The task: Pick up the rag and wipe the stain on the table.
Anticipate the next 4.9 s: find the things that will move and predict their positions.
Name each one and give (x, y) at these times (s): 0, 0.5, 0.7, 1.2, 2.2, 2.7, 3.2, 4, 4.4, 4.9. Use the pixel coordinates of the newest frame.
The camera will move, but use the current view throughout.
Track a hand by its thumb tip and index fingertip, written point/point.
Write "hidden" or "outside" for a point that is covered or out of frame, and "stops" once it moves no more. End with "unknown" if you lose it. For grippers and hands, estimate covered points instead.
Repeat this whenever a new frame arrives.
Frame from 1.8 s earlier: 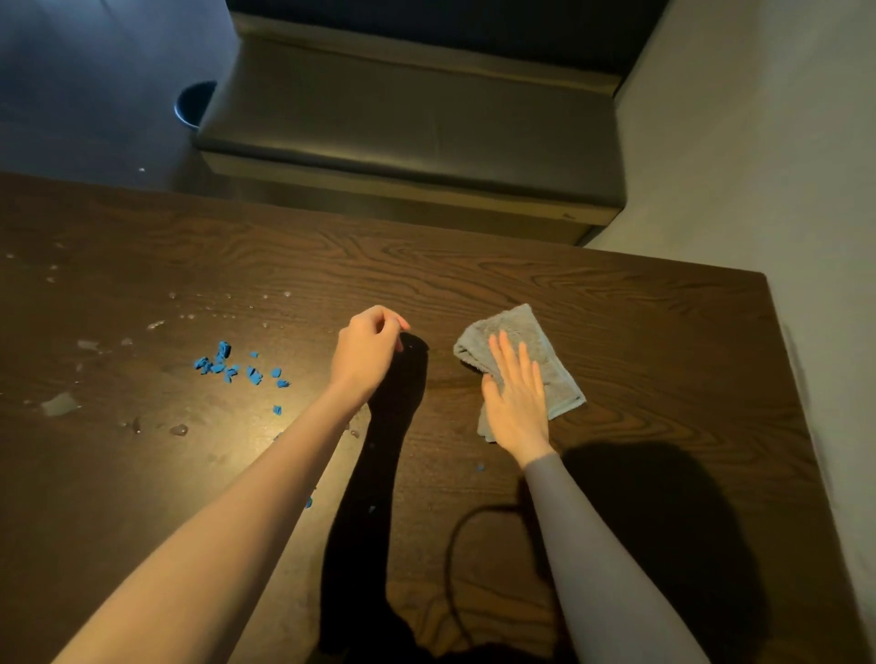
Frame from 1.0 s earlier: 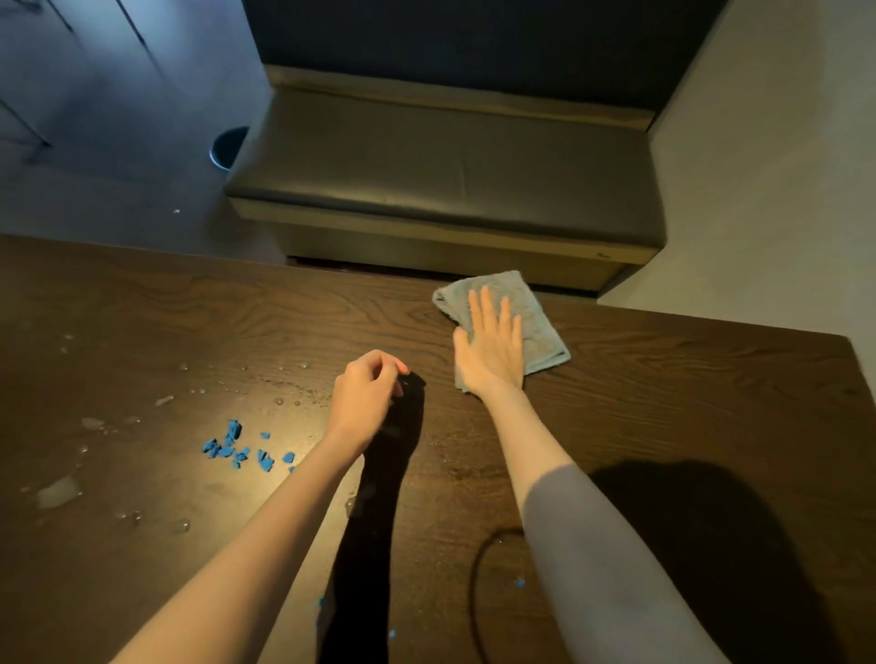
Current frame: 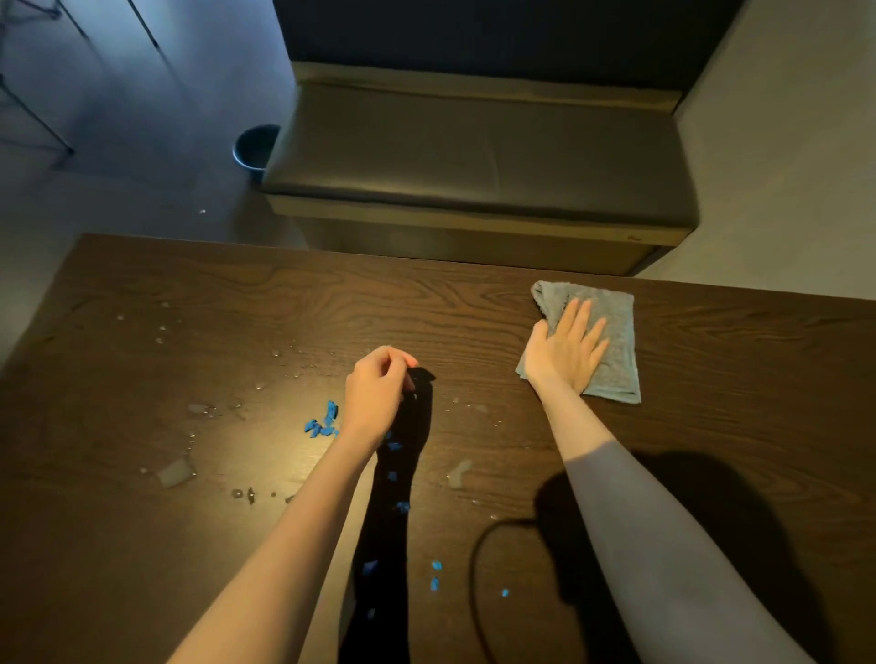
gray rag: (586, 342) (371, 334) (403, 361) (658, 470) (506, 546) (381, 405) (363, 426) (755, 604) (603, 516) (490, 541)
pile of blue scraps: (326, 424) (326, 424) (326, 424) (326, 424) (326, 424) (315, 424) (315, 460) stops
left hand: (397, 359)/(417, 366) (310, 377)/(331, 382) (334, 392)/(355, 399) (470, 478)/(496, 498) (339, 479)/(358, 502) (273, 436)/(289, 452) (283, 447)/(300, 465) (529, 526)/(552, 558) (477, 517)/(500, 543) (469, 558)/(477, 497)
right hand: (546, 322)/(582, 300) (347, 352)/(325, 320) (387, 383)/(359, 354) (640, 480)/(617, 435) (471, 504)/(527, 497) (339, 403)/(364, 363) (362, 412)/(382, 408) (737, 584)/(743, 566) (563, 506)/(586, 463) (484, 568)/(509, 512)

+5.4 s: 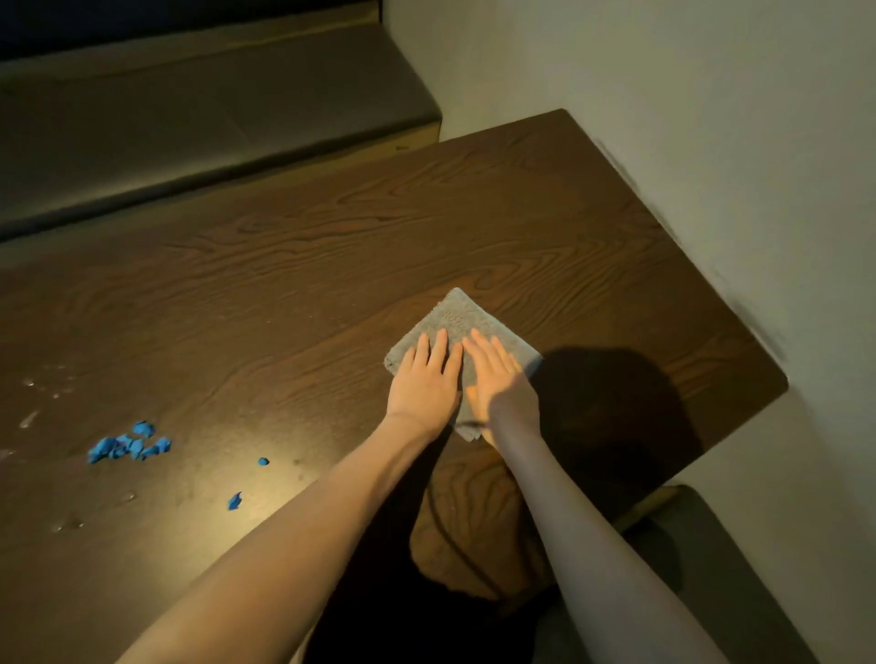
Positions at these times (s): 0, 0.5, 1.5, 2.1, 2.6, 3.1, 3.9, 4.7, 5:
gray rag: (461, 356) (453, 405) (561, 367) (532, 505) (399, 565) (521, 490) (463, 551) outside outside
left hand: (459, 377)/(456, 333) (440, 437)/(441, 388) (549, 391)/(559, 349) (506, 540)/(530, 491) (368, 619)/(391, 544) (500, 522)/(518, 469) (422, 585)/(456, 530) outside/(123, 648) outside/(181, 653)
right hand: (470, 380)/(471, 327) (443, 429)/(459, 392) (560, 394)/(580, 350) (517, 526)/(554, 489) (374, 586)/(427, 540) (510, 515)/(544, 471) (440, 569)/(487, 529) outside/(170, 631) outside

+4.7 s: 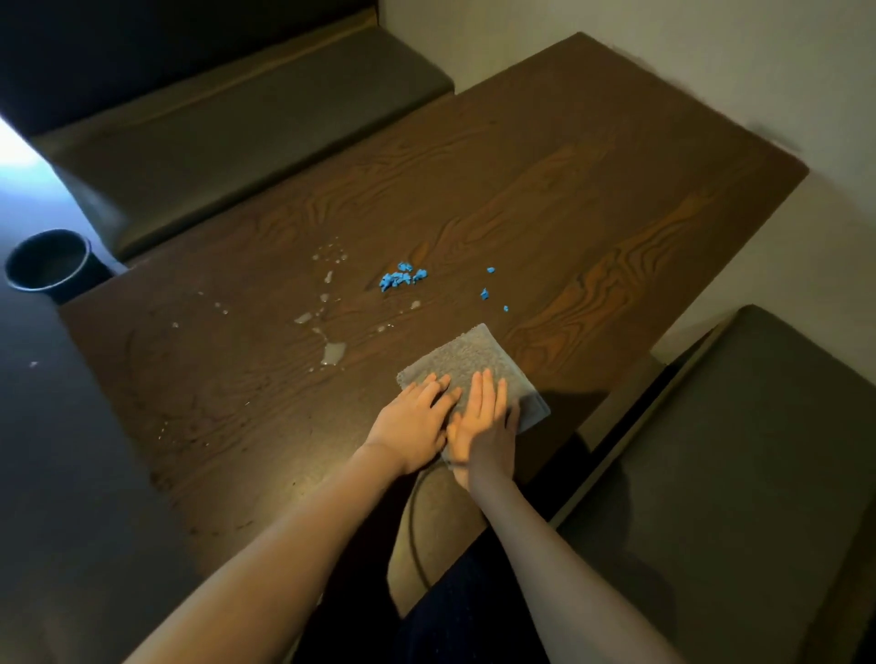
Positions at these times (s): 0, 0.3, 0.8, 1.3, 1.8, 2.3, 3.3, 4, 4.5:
gray rag: (474, 386) (504, 387) (578, 332) (572, 330) (568, 296) (416, 278) (414, 256) (368, 192) (431, 207)
pile of blue scraps: (402, 277) (402, 277) (402, 277) (402, 277) (402, 277) (374, 292) (372, 284) stops
left hand: (453, 420)/(461, 377) (484, 414)/(495, 375) (539, 331)/(538, 320) (532, 314)/(523, 312) (471, 301)/(490, 309) (367, 306)/(389, 308) (333, 292)/(356, 291) (303, 248)/(321, 246) (322, 250)/(342, 246)
right hand: (455, 407)/(481, 367) (485, 412)/(524, 369) (554, 355)/(576, 316) (515, 359)/(566, 307) (537, 299)/(555, 278) (398, 287)/(396, 267) (396, 267)/(402, 246) (353, 207)/(364, 199) (425, 218)/(440, 204)

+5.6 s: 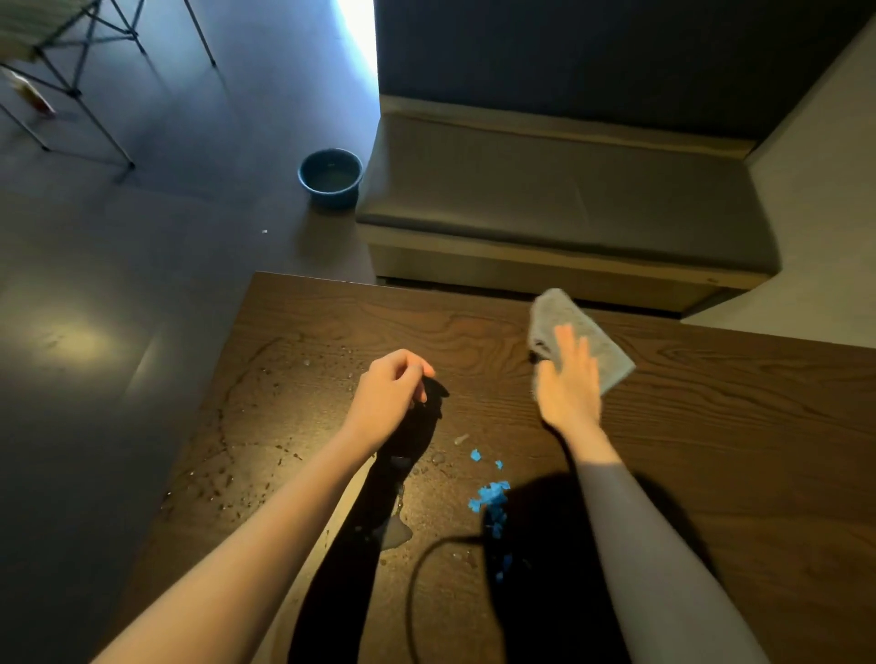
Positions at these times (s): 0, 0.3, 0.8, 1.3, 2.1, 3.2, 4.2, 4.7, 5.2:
gray rag: (575, 345) (547, 331) (326, 348) (440, 342) (243, 343) (491, 360) outside (533, 608) (512, 462)
pile of blue scraps: (491, 500) (491, 500) (491, 500) (491, 500) (491, 500) (491, 500) (491, 500) (487, 506) (456, 448)
left hand: (415, 359)/(434, 374) (375, 357)/(391, 371) (282, 372)/(297, 387) (265, 388)/(278, 400) (194, 390)/(208, 402) (328, 434)/(346, 448) (310, 541)/(320, 574) (302, 509)/(310, 541) (315, 468)/(325, 494)
right hand: (547, 357)/(565, 324) (508, 327)/(550, 320) (306, 377)/(303, 331) (406, 348)/(431, 318) (225, 384)/(215, 333) (472, 370)/(476, 338) (482, 655)/(542, 658) (489, 578)/(545, 580) (480, 474)/(499, 433)

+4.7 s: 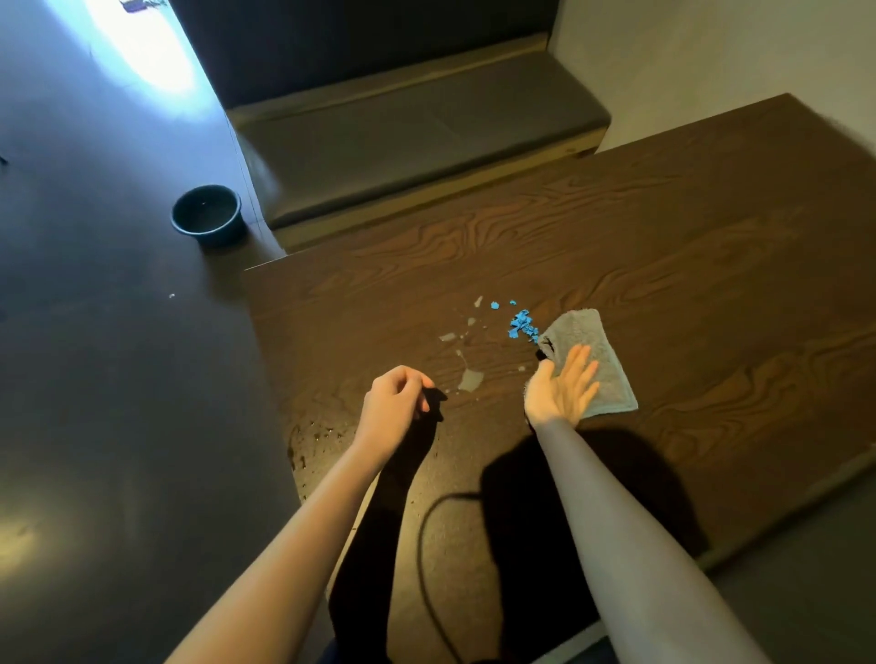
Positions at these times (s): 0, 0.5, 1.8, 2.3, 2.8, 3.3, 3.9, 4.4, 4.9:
gray rag: (586, 363) (522, 292) (461, 407) (530, 398) (572, 434) (584, 443) (691, 316) (516, 385) (713, 396)
pile of blue scraps: (523, 326) (480, 308) (386, 412) stops
left hand: (412, 374)/(432, 384) (400, 352)/(420, 359) (374, 396)/(390, 409) (467, 356)/(488, 369) (533, 400)/(538, 388) (515, 405)/(558, 420) (527, 371)/(553, 371) (487, 383)/(512, 383) (536, 402)/(561, 406)
right hand: (551, 363)/(583, 346) (506, 311)/(502, 282) (487, 397)/(464, 396) (572, 372)/(536, 368) (609, 419)/(593, 413) (650, 470)/(606, 430) (697, 338)/(700, 334) (506, 411)/(496, 384) (705, 424)/(717, 385)

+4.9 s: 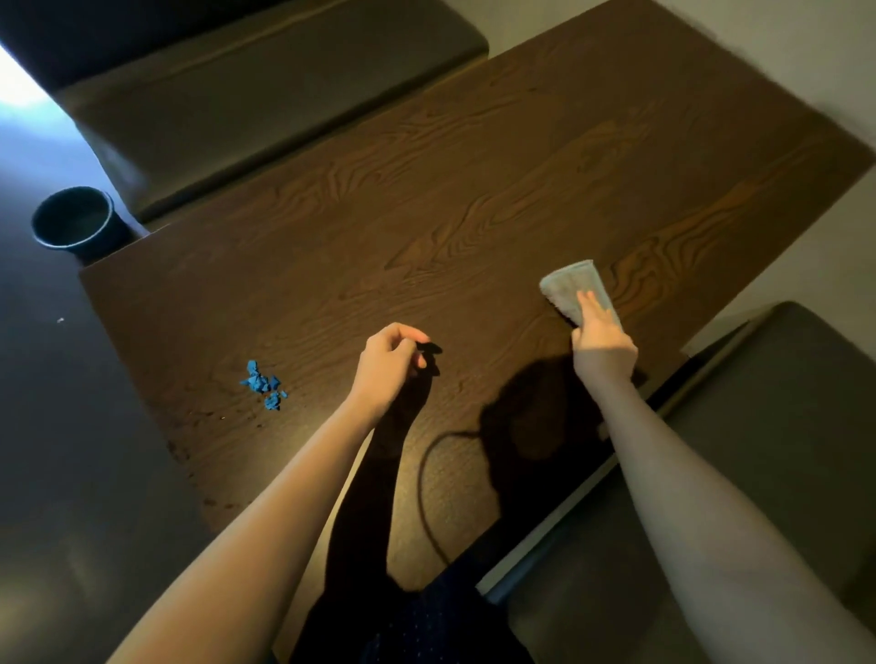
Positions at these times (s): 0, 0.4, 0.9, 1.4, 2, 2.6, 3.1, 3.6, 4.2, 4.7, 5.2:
gray rag: (582, 300) (493, 349) (417, 455) (592, 347) (431, 486) (455, 426) (347, 525) (300, 625) (357, 503) (264, 512) (399, 429)
left hand: (406, 340)/(428, 339) (363, 365)/(384, 369) (325, 438)/(342, 447) (412, 399)/(433, 403) (412, 513)/(439, 469) (435, 444)/(443, 395) (314, 557)/(330, 507) outside/(252, 660) (322, 529)/(339, 482) (217, 525)/(244, 508) (245, 469)/(274, 467)
right hand: (578, 328)/(585, 288) (479, 379)/(489, 336) (412, 501)/(411, 460) (585, 375)/(597, 337) (412, 534)/(409, 497) (456, 449)/(452, 413) (351, 552)/(347, 502) outside/(289, 630) (362, 526)/(367, 473) (241, 581)/(259, 515) (395, 451)/(418, 418)

